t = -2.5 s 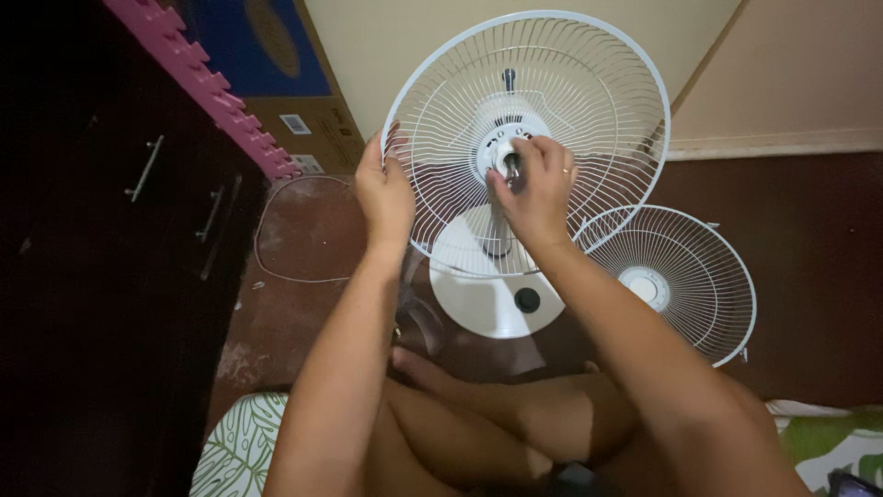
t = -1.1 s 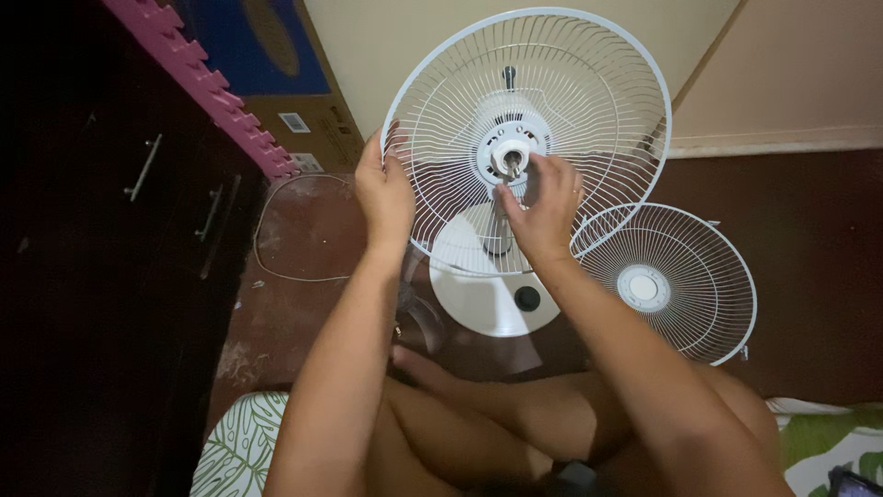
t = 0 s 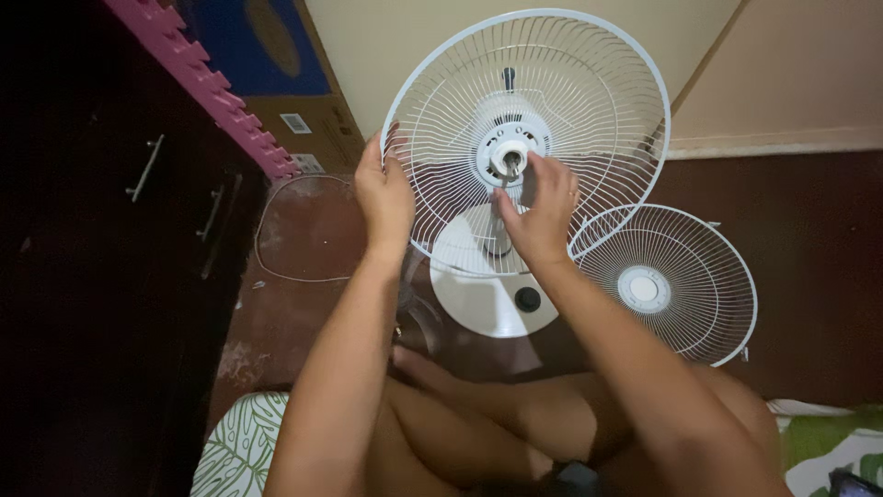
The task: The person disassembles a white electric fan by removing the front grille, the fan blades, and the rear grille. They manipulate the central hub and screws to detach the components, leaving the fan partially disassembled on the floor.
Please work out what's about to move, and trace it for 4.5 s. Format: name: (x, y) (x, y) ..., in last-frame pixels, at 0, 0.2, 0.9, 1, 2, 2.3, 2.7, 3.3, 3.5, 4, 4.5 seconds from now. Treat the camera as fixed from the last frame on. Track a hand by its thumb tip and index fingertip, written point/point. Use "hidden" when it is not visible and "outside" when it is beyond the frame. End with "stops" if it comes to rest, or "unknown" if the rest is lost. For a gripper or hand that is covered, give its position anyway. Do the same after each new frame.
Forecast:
right hand: (498, 194)/(532, 153) (494, 181)/(515, 144) (498, 190)/(532, 153) (494, 181)/(525, 145) (491, 176)/(503, 144) (492, 184)/(534, 136) (493, 184)/(525, 145) (500, 189)/(545, 151) (501, 186)/(535, 151) (493, 178)/(510, 140) (495, 187)/(535, 149)

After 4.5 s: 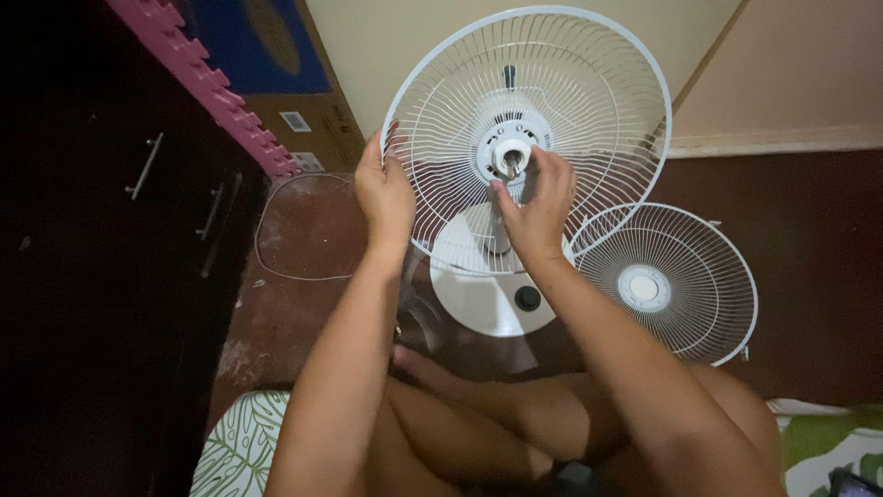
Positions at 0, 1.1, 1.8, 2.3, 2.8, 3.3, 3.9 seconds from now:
white plastic lock nut: (512, 156) (510, 158) (514, 154) (509, 158) (501, 195) (450, 324) hidden
right hand: (495, 186)/(535, 148) (493, 174)/(515, 139) (496, 185)/(536, 152) (494, 175)/(512, 140) (489, 213)/(507, 176) (463, 348)/(442, 318) (488, 307)/(482, 297)

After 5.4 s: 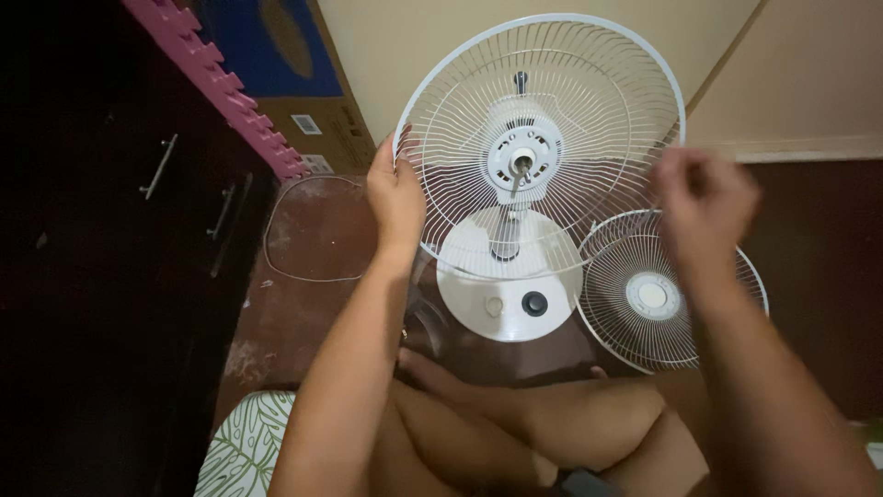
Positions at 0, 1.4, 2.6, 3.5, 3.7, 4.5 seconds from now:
white wire rear fan grille with open hub: (534, 148) (536, 152) (384, 250) (399, 256) (408, 260) (419, 269)
left hand: (402, 155)/(405, 127) (409, 173)/(413, 159) (250, 279)/(258, 261) (317, 272)/(315, 255) (329, 286)/(327, 267) (359, 291)/(363, 296)
right hand: (665, 158)/(659, 160) (662, 152)/(656, 147) (523, 282)/(522, 245) (480, 283)/(479, 265) (484, 287)/(485, 269) (480, 296)/(491, 285)

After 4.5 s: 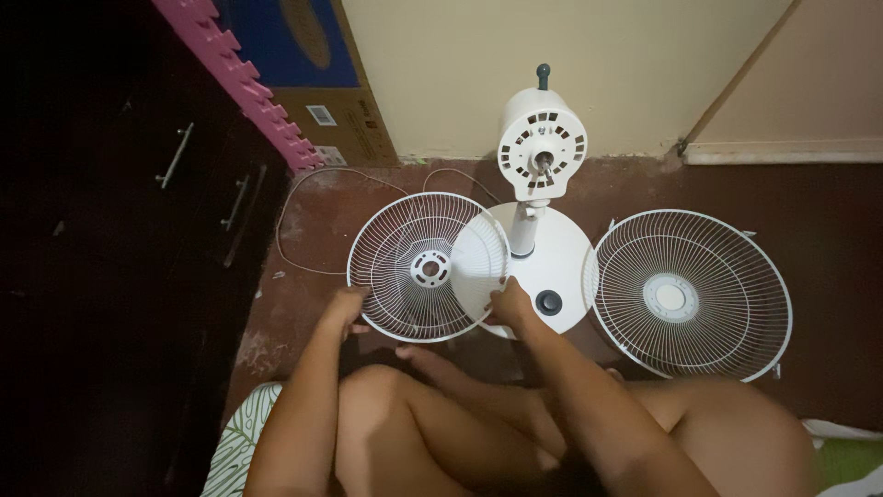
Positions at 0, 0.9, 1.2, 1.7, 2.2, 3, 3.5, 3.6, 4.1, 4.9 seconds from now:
white wire rear fan grille with open hub: (429, 266) (425, 268) (426, 271) (426, 271) (426, 271) (425, 267) (424, 269) (421, 266) (398, 231) (448, 196)
left hand: (369, 287)/(372, 291) (368, 285)/(360, 286) (418, 303)/(417, 296) (474, 349)/(469, 345) (393, 283)/(394, 279) (351, 287)/(341, 289) (359, 300)/(364, 297) (354, 300)/(358, 295) (337, 279)/(340, 272) (333, 254)/(338, 238)
right hand: (490, 294)/(500, 284) (501, 287)/(525, 277) (542, 303)/(554, 282) (623, 354)/(633, 336) (566, 313)/(571, 299) (495, 270)/(505, 287) (489, 305)/(495, 292) (484, 292)/(494, 284) (481, 250)/(481, 246) (584, 273)/(587, 242)

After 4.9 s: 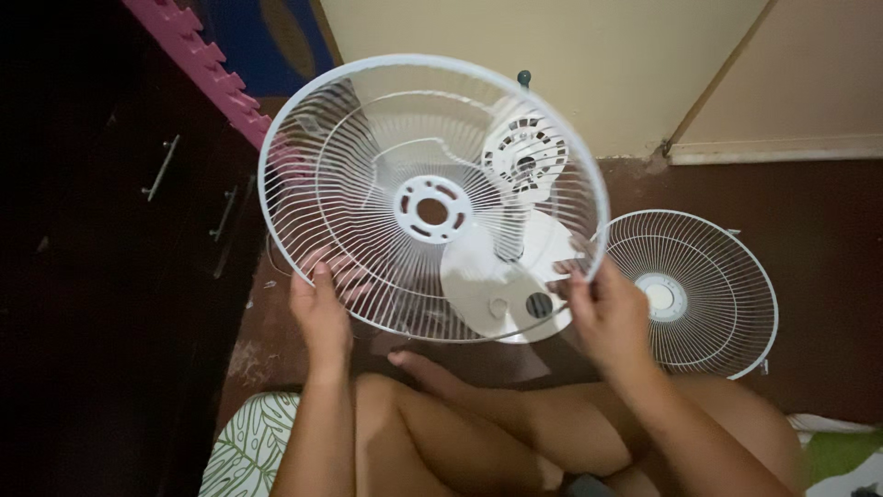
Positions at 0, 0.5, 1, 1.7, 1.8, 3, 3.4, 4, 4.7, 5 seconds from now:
white wire rear fan grille with open hub: (433, 202) (526, 189) (535, 166) (528, 152) (529, 151) (532, 147) (528, 147) (528, 147) (535, 147) (536, 150)
left hand: (322, 263)/(326, 247) (381, 254)/(386, 236) (398, 228)/(402, 211) (405, 209)/(408, 196) (405, 209)/(407, 195) (406, 197)/(409, 184) (410, 190)/(405, 175) (411, 192)/(412, 181) stops
right hand: (573, 273)/(575, 243) (656, 268)/(649, 247) (652, 238)/(645, 224) (637, 219)/(629, 205) (636, 217)/(629, 203) (630, 220)/(623, 207) (626, 217)/(618, 209) (598, 237)/(605, 250) (504, 316)/(486, 296) (501, 325)/(496, 314)

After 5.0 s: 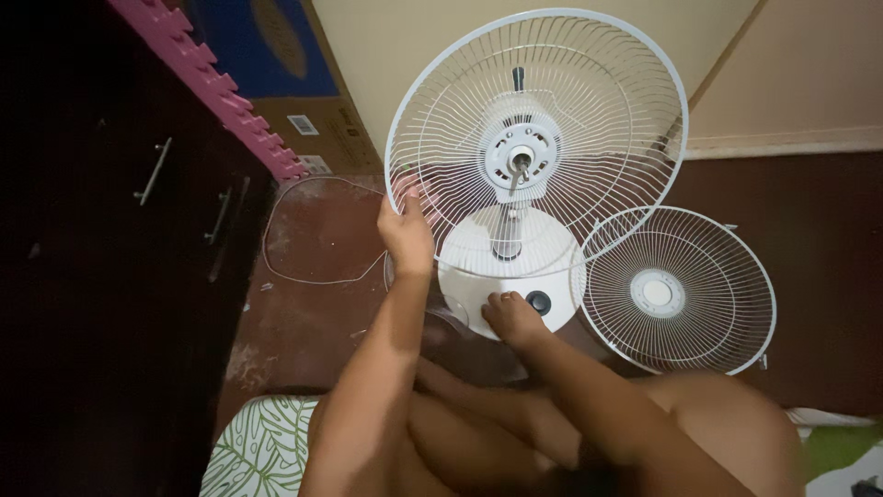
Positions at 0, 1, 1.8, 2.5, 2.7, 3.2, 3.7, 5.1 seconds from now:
white plastic lock nut: (491, 306) (522, 196) (514, 164) stops
right hand: (500, 322)/(494, 312) (528, 219)/(531, 172) (514, 184)/(523, 142) (494, 176)/(540, 155) (495, 181)/(543, 145) (506, 178)/(524, 152) (495, 190)/(528, 135) (498, 168)/(538, 158)

